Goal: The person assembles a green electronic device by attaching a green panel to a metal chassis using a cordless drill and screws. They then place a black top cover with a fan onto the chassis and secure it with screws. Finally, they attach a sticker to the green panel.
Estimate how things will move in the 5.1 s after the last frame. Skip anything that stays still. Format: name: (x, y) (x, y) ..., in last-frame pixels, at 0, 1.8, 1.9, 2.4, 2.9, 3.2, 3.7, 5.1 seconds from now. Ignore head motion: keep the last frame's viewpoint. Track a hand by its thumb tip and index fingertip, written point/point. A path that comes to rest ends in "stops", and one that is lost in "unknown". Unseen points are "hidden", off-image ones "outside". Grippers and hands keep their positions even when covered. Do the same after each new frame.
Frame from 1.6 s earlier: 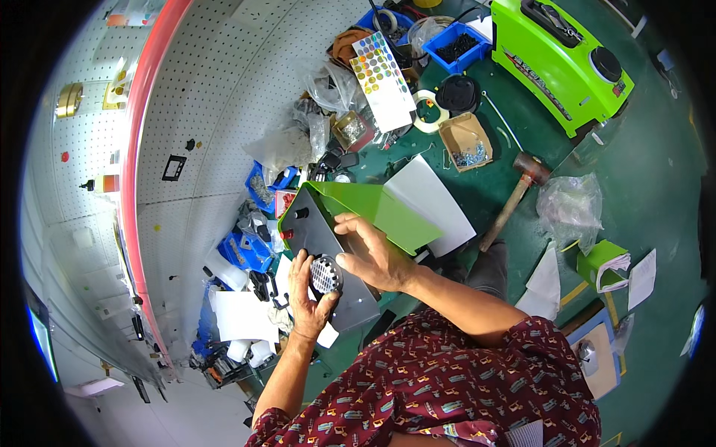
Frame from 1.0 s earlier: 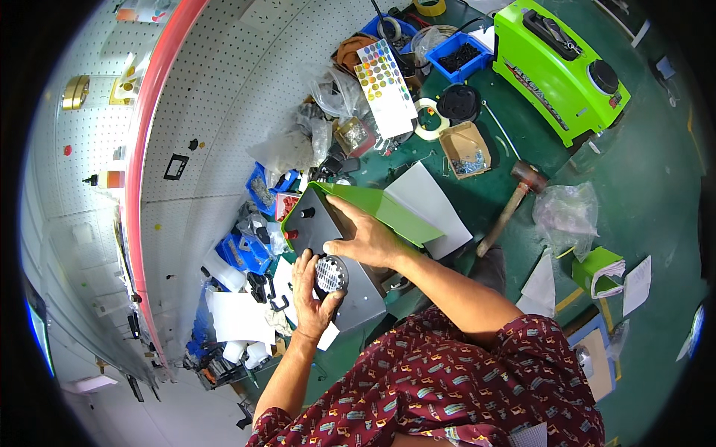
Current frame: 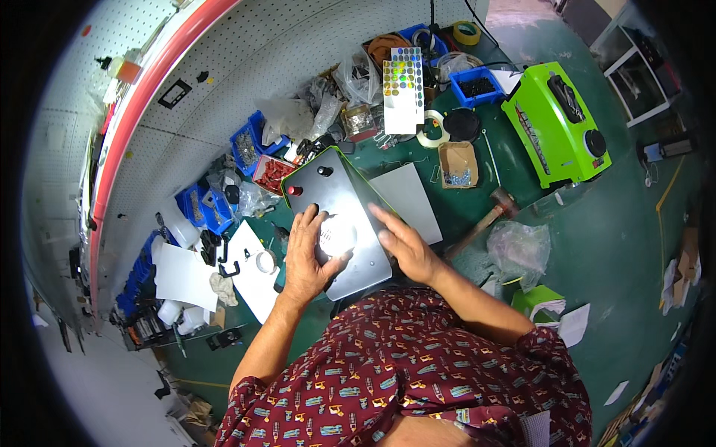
black and metal device chassis with fan grille: (337, 227) (336, 227) (324, 232) (309, 248) (337, 244) (376, 227) (382, 223) (371, 208)
green metal cover panel: (364, 184) (369, 199) (365, 206) (340, 222) (313, 199) (338, 181) (343, 177) (326, 163)
left hand: (349, 256)/(322, 215) (351, 259)/(324, 221) (338, 267)/(312, 228) (289, 282)/(275, 259) (285, 275)/(296, 266) (329, 258)/(342, 248) (336, 246)/(357, 246) (321, 186)/(316, 173)
right hand: (382, 234)/(373, 207) (390, 232)/(388, 194) (402, 271)/(393, 226) (388, 251)/(361, 229) (360, 210)/(340, 200) (382, 186)/(366, 180) (373, 183)/(370, 177) (356, 160)/(359, 154)

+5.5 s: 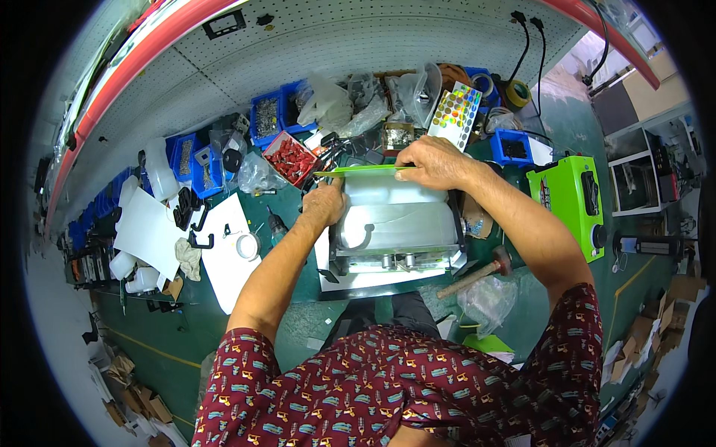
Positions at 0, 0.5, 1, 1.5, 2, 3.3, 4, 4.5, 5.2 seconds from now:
black and metal device chassis with fan grille: (395, 229) (397, 233) (398, 236) (400, 246) (390, 251) (349, 238) (350, 240) (343, 239) (341, 232)
green metal cover panel: (369, 170) (368, 173) (374, 182) (369, 201) (364, 203) (390, 220) (386, 219) (386, 218) (376, 204)
left hand: (340, 194)/(338, 176) (337, 198)/(337, 185) (336, 195)/(337, 189) (338, 209)/(337, 198) (346, 219)/(322, 187) (368, 239)/(368, 222) (373, 239)/(375, 229) (376, 257)/(380, 243) (377, 247)/(375, 245)
right hand: (402, 178)/(402, 171) (400, 183)/(401, 179) (400, 197)/(403, 189) (403, 211)/(406, 202) (402, 228)/(408, 215) (360, 226)/(361, 202) (361, 222)/(363, 194) (356, 232)/(360, 201) (354, 232)/(361, 200)

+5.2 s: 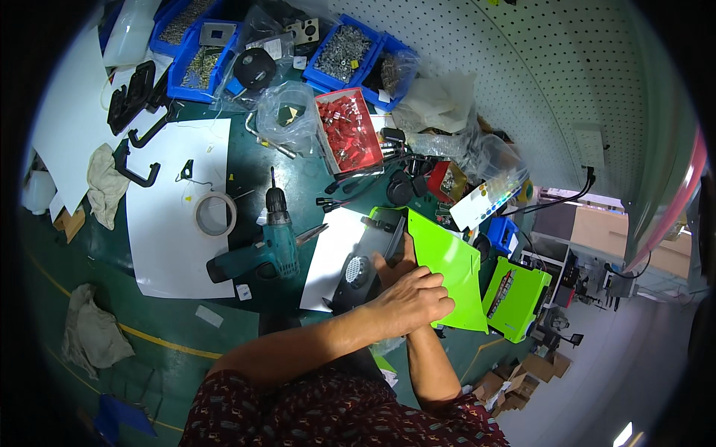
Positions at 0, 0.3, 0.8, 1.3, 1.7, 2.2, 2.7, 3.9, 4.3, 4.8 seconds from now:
black and metal device chassis with fan grille: (371, 263) (371, 265) (369, 265) (371, 265) (370, 264) (374, 262) (355, 311) stops
green metal cover panel: (450, 270) (450, 271) (448, 272) (449, 271) (439, 276) (422, 279) (419, 273) (411, 273) (417, 277) (417, 277)
teal cordless drill: (272, 246) (272, 246) (272, 246) (272, 246) (272, 246) (272, 246) (272, 246) (272, 246) (256, 229) (257, 235)
left hand: (434, 313)/(434, 311) (435, 317)/(436, 314) (431, 317)/(435, 312) (427, 318)/(433, 314) (414, 336)/(416, 323) (376, 311)/(369, 275) (366, 303)/(366, 273) (337, 305)/(334, 279) (230, 254)/(236, 216) (244, 258)/(241, 224)
right hand: (371, 261)/(403, 235) (371, 257)/(392, 235) (379, 282)/(402, 257) (386, 277)/(404, 254) (369, 317)/(377, 297) (415, 234)/(428, 213) (394, 232)/(414, 209) (361, 310)/(379, 268) (455, 276)/(455, 273) (457, 272)/(458, 267)

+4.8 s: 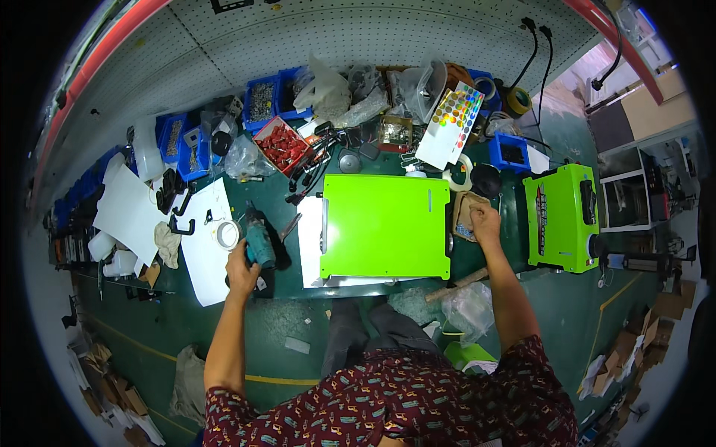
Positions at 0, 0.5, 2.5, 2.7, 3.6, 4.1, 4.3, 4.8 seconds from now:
black and metal device chassis with fan grille: (375, 279) (375, 279) (375, 279) (375, 279) (375, 279) (381, 245) stops
green metal cover panel: (386, 226) (386, 226) (386, 226) (386, 226) (373, 199) (375, 195) (375, 197) (374, 203)
teal cordless drill: (257, 244) (291, 330) (259, 287) (249, 292) (300, 271) (294, 271) stops
small silver screw: hidden (355, 275) (324, 243) (318, 256) hidden hidden hidden hidden
left hand: (258, 265)/(245, 241) (311, 341)/(303, 325) (276, 299)/(281, 292) (264, 301)/(268, 295) (284, 278)/(284, 256) (357, 258)/(315, 232) (360, 255)/(327, 233) (364, 250)/(331, 226)
right hand: (471, 212)/(472, 207) (368, 270)/(361, 268) (353, 272)/(336, 246) (353, 273)/(335, 244) (393, 247)/(375, 214) (391, 241)/(372, 207) (392, 241)/(372, 209) (385, 249)/(368, 217)

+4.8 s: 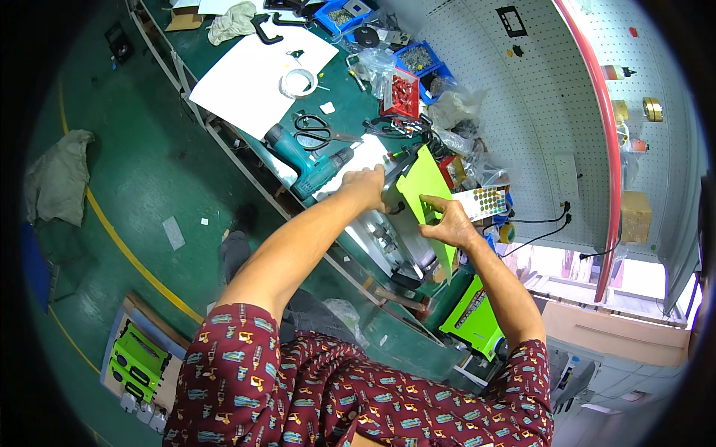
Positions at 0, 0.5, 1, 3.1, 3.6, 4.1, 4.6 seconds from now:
black and metal device chassis with fan grille: (394, 226) (389, 234) (380, 223) (410, 253) stops
green metal cover panel: (428, 196) (425, 200) (416, 210) (422, 214) stops
teal cordless drill: (310, 169) (310, 169) (310, 169) (307, 179) (366, 162) (373, 164) (376, 171)
left hand: (386, 214)/(376, 175) (381, 206)/(373, 174) (354, 215)/(366, 185) (280, 197)/(298, 185) (336, 174)/(338, 162) (351, 174)/(349, 162) (349, 182)/(348, 169)
right hand: (421, 228)/(423, 199) (404, 233)/(411, 200) (366, 219)/(403, 182) (353, 213)/(379, 184) (359, 210)/(383, 183) (363, 210)/(377, 184) (400, 219)/(407, 207)

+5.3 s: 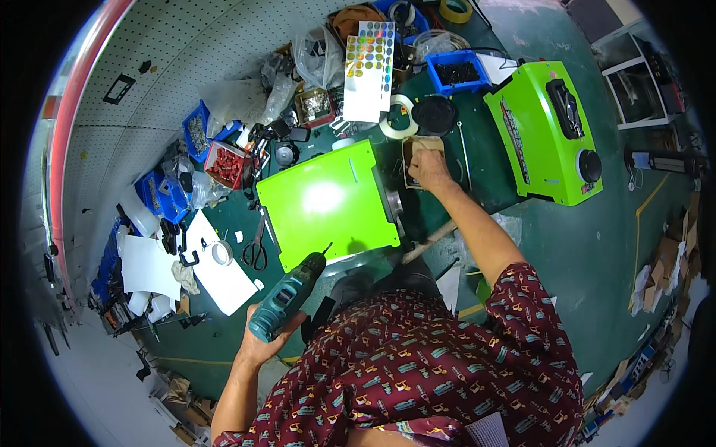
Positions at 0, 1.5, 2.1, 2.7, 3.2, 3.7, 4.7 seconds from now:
green metal cover panel: (328, 206) (328, 206) (328, 206) (340, 215) (343, 215) (345, 218) (338, 212)
teal cordless drill: (284, 299) (297, 296) (286, 267) (303, 159) (341, 121) (344, 127) (346, 121)
small silver screw: hidden (377, 274) (384, 242) (407, 162) (420, 112) (425, 122) (421, 128)
left hand: (303, 318)/(294, 312) (305, 315)/(301, 302) (298, 284)/(294, 273) (315, 176)/(326, 173) (351, 133)/(358, 139) (357, 144)/(361, 148) (353, 137)/(357, 140)
right hand: (412, 164)/(413, 161) (385, 273)/(379, 268) (397, 240)/(390, 241) (369, 244)/(370, 248) (371, 225)/(365, 225) (369, 224)/(368, 224) (356, 228)/(362, 223)

